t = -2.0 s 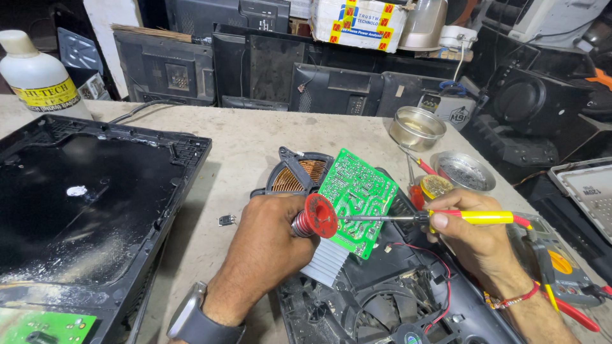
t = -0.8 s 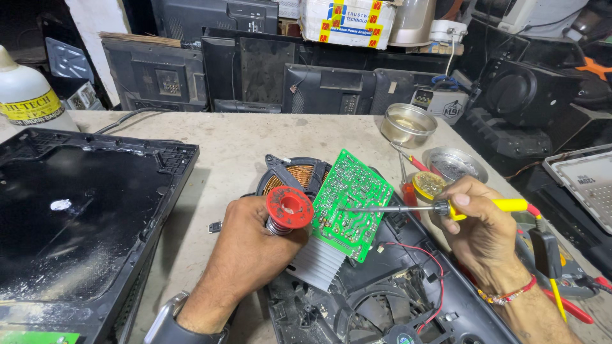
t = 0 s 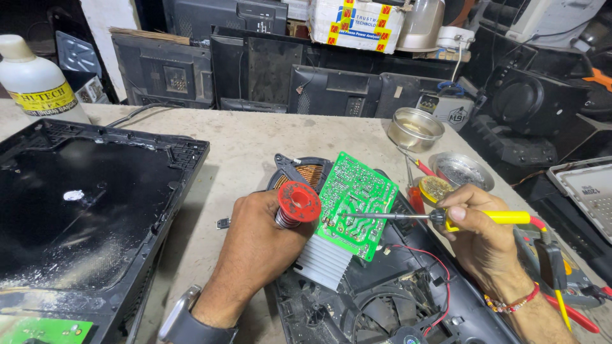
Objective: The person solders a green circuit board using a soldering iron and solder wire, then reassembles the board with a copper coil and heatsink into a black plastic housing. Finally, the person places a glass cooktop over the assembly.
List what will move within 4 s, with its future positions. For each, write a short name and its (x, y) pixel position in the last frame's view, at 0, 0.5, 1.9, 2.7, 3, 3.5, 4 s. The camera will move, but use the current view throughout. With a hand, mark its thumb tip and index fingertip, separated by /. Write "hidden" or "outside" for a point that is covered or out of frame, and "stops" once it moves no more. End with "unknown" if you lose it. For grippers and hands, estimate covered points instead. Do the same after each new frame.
yellow and red soldering iron: (453, 218) (451, 217) (437, 224) (437, 229) stops
left hand: (311, 216)/(312, 207) (305, 220)/(305, 207) (300, 231)/(305, 217) (302, 231)/(310, 215) stops
right hand: (459, 211)/(447, 210) (457, 211)/(444, 210) (435, 224)/(425, 218) (427, 238)/(427, 224) (429, 232)/(426, 223) (427, 247)/(429, 230) (428, 239)/(429, 226)

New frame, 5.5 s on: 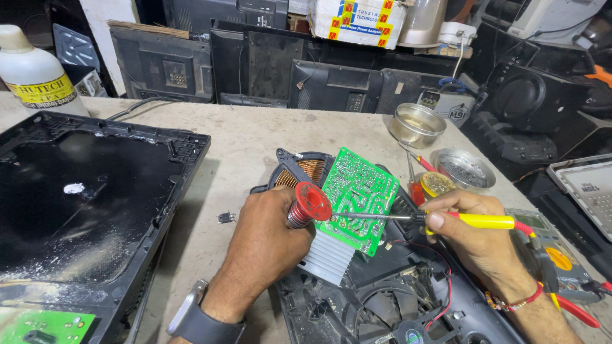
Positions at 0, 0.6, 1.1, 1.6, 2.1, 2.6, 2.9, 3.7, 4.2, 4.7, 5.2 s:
yellow and red soldering iron: (440, 219) (468, 199) (473, 191) (450, 189) (440, 191) (440, 194) (444, 194) (448, 196) stops
red spool of solder wire: (309, 204) (268, 191) (245, 198) (240, 205) (250, 204) (252, 205) (256, 205) (266, 209) (268, 211) (271, 212) (274, 210)
green circuit board with heatsink: (356, 204) (349, 208) (342, 212) (338, 214) (341, 213) (341, 213) (341, 214) (345, 213) stops
left hand: (304, 222)/(317, 205) (304, 207)/(305, 209) (285, 215)/(289, 208) (283, 222)/(284, 221) (290, 221)/(288, 222) (291, 223)/(291, 220) (292, 225)/(293, 217) (299, 229)/(298, 219) (302, 234)/(302, 226) (303, 234)/(304, 227) (305, 232)/(307, 224)
right hand: (433, 218)/(426, 211) (481, 180)/(460, 190) (490, 191)/(466, 189) (473, 188)/(442, 176) (448, 196)/(433, 176) (426, 204)/(427, 177) (424, 206)/(429, 179) (431, 209)/(433, 180) (434, 209)/(434, 180) (440, 205)/(438, 180) (443, 206)/(439, 179)

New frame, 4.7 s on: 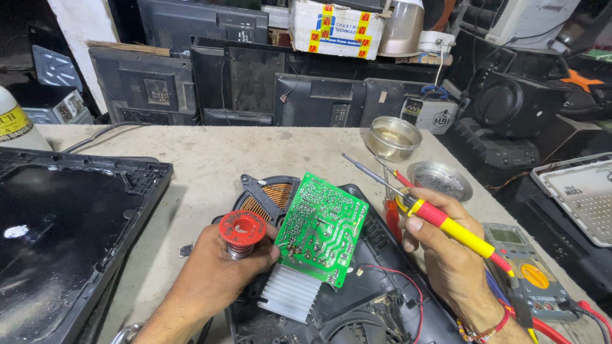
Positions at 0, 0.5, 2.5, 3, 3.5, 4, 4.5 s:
yellow and red soldering iron: (427, 211) (427, 210) hidden hidden hidden hidden (456, 207)
red spool of solder wire: (241, 234) (244, 232) (262, 200) (276, 203) (285, 217) (296, 234) (282, 235)
green circuit board with heatsink: (319, 232) (319, 231) (317, 211) (321, 215) (327, 220) (335, 226) (337, 231)
left hand: (275, 257)/(276, 249) (277, 254)/(279, 246) (274, 220)/(273, 204) (286, 230)/(280, 200) unknown

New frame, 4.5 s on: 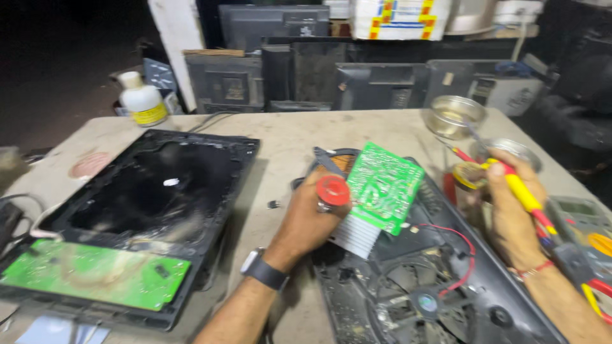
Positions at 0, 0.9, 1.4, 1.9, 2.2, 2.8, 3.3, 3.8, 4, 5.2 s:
yellow and red soldering iron: (507, 172) (603, 178) (561, 184) (553, 184) (552, 179) (546, 181) (573, 153) (502, 183) (490, 189) (478, 215)
red spool of solder wire: (332, 194) (308, 189) (306, 194) (310, 197) (313, 197) (319, 196) (313, 179) (310, 182) (309, 181) (329, 193)
left hand: (347, 199)/(343, 183) (335, 205)/(332, 186) (333, 210)/(329, 197) (335, 214)/(334, 199) (339, 211)/(333, 200) (340, 209)/(335, 198) (334, 190)/(332, 184) (338, 192)/(333, 190) (339, 195)/(335, 196) (343, 207)/(344, 198)
right hand: (490, 168)/(490, 154) (610, 168)/(596, 175) (550, 177)/(548, 183) (543, 177)/(542, 182) (540, 175)/(540, 177) (538, 177)/(536, 177) (593, 148)/(572, 151) (528, 179)/(501, 185) (514, 188)/(486, 190) (480, 225)/(466, 209)

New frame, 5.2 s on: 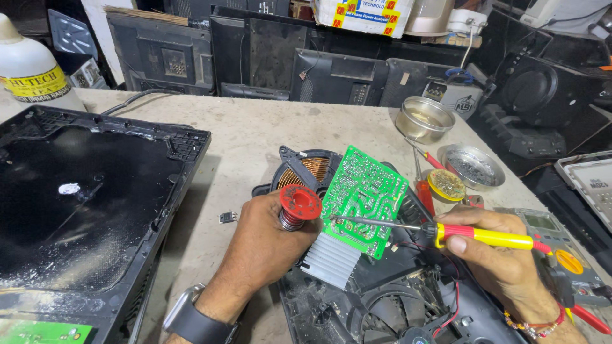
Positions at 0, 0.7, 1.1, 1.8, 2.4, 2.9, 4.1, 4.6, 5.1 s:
red spool of solder wire: (298, 206) (301, 206) (302, 207) (298, 206) (304, 208) (303, 209) (303, 209) (305, 209) (310, 212)

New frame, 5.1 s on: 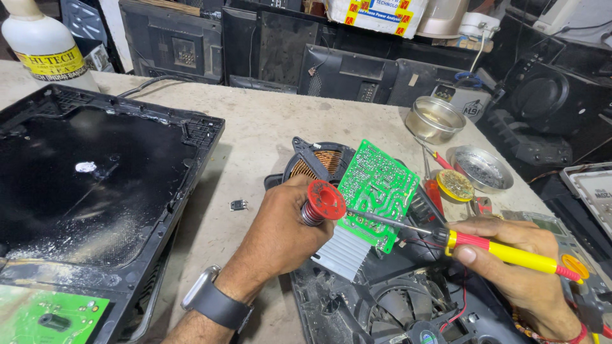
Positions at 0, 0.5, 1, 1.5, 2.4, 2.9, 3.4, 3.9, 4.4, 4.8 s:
yellow and red soldering iron: (465, 240) (465, 250) (466, 241) (454, 255) (458, 260) (476, 265) (468, 262) (465, 254) (463, 239) (461, 240)
red spool of solder wire: (323, 204) (322, 205) (325, 206) (320, 202) (311, 202) (312, 207) (316, 206) (314, 207) (318, 208) (319, 208)
left hand: (331, 219)/(335, 201) (330, 223)/(336, 206) (330, 225)/(337, 204) (331, 222)/(334, 202) (326, 227)/(330, 212) (331, 229)/(332, 213) (331, 227)/(333, 214) stops
right hand: (460, 249)/(455, 229) (453, 259)/(454, 233) (457, 248)/(455, 229) (443, 267)/(449, 247) (447, 267)/(451, 249) (468, 269)/(472, 248) (458, 267)/(461, 247) (457, 261)/(454, 240) (455, 247)/(450, 232) (455, 245)/(449, 231)

